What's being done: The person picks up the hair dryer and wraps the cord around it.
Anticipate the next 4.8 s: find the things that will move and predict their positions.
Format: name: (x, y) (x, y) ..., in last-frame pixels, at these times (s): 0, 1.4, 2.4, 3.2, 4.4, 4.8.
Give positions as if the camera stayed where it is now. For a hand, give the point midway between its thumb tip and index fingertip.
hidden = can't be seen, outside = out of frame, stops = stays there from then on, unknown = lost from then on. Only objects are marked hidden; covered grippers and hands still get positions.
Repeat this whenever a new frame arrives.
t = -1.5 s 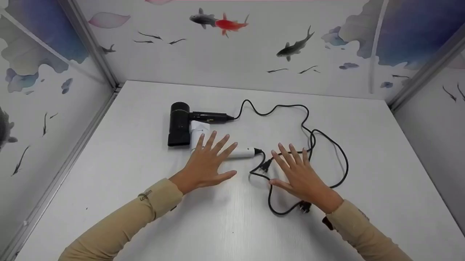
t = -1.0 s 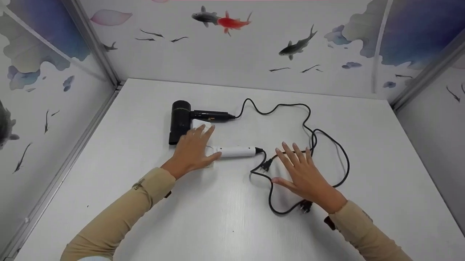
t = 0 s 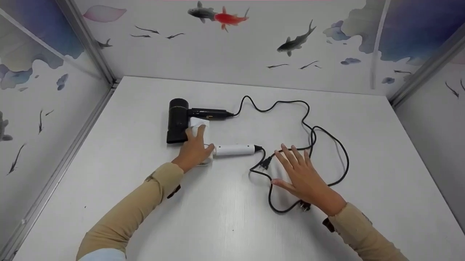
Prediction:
white hair dryer with black cord: (211, 146) (221, 142) (217, 145) (221, 143) (215, 135) (214, 137)
right hand: (277, 167) (273, 165) (271, 172) (289, 151) (271, 160) (271, 167)

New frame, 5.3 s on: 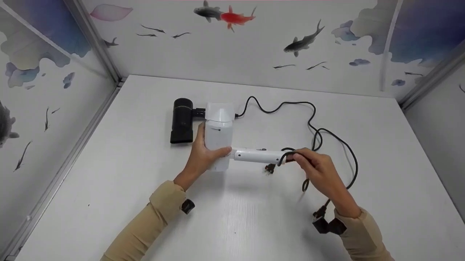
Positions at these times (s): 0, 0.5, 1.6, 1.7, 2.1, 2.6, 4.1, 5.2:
right hand: (293, 158) (301, 152) (277, 179) (278, 180) (289, 172) (299, 158) (288, 167) (279, 179)

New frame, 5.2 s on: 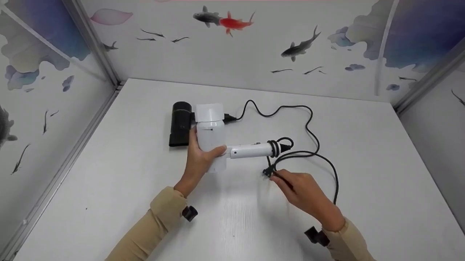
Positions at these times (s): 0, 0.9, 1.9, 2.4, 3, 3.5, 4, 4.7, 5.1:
white hair dryer with black cord: (219, 145) (231, 155) (229, 155) (221, 146) (219, 143) (228, 150) (233, 156) stops
left hand: (218, 136) (231, 144) (229, 144) (220, 137) (217, 135) (226, 140) (233, 145) stops
right hand: (277, 182) (295, 164) (288, 167) (273, 173) (279, 175) (283, 172) (290, 172) (288, 169) (289, 168)

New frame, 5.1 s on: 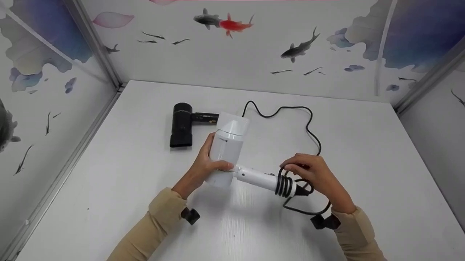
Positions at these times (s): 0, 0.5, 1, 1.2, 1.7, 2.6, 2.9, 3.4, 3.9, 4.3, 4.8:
white hair dryer with black cord: (232, 159) (228, 153) (224, 147) (222, 145) (224, 147) (234, 155) (237, 156) (240, 159) (239, 156) (232, 149) (224, 144)
left hand: (232, 147) (227, 144) (224, 138) (222, 136) (223, 138) (233, 144) (238, 144) (243, 147) (240, 144) (232, 138) (225, 133)
right hand: (289, 168) (284, 174) (272, 178) (272, 178) (276, 176) (289, 170) (294, 168) (298, 161) (292, 160) (277, 156) (272, 170)

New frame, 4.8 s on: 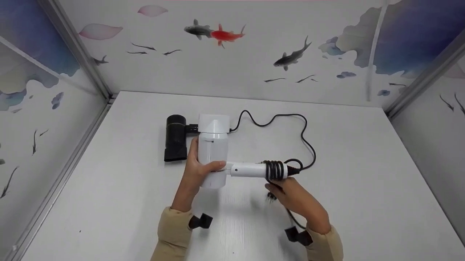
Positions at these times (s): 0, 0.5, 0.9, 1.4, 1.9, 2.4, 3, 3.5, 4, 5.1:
white hair dryer with black cord: (220, 159) (226, 158) (228, 158) (223, 156) (232, 160) (235, 166) (237, 173) (241, 177) (228, 162) (215, 154)
left hand: (220, 148) (224, 147) (225, 147) (221, 146) (229, 149) (234, 155) (238, 162) (243, 164) (227, 153) (210, 145)
right hand: (269, 183) (274, 189) (277, 190) (277, 189) (282, 181) (286, 180) (290, 182) (292, 177) (287, 173) (268, 184)

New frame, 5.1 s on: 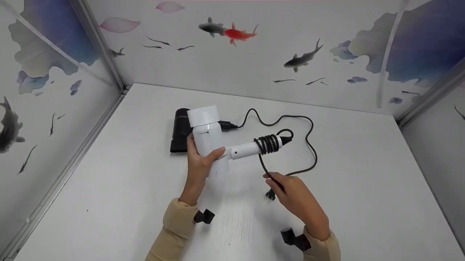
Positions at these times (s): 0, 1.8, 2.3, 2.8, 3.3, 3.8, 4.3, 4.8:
white hair dryer with black cord: (219, 147) (234, 158) (223, 150) (239, 163) (244, 171) (241, 167) (241, 169) (246, 168)
left hand: (215, 139) (232, 148) (223, 142) (239, 152) (247, 159) (242, 155) (243, 156) (246, 153)

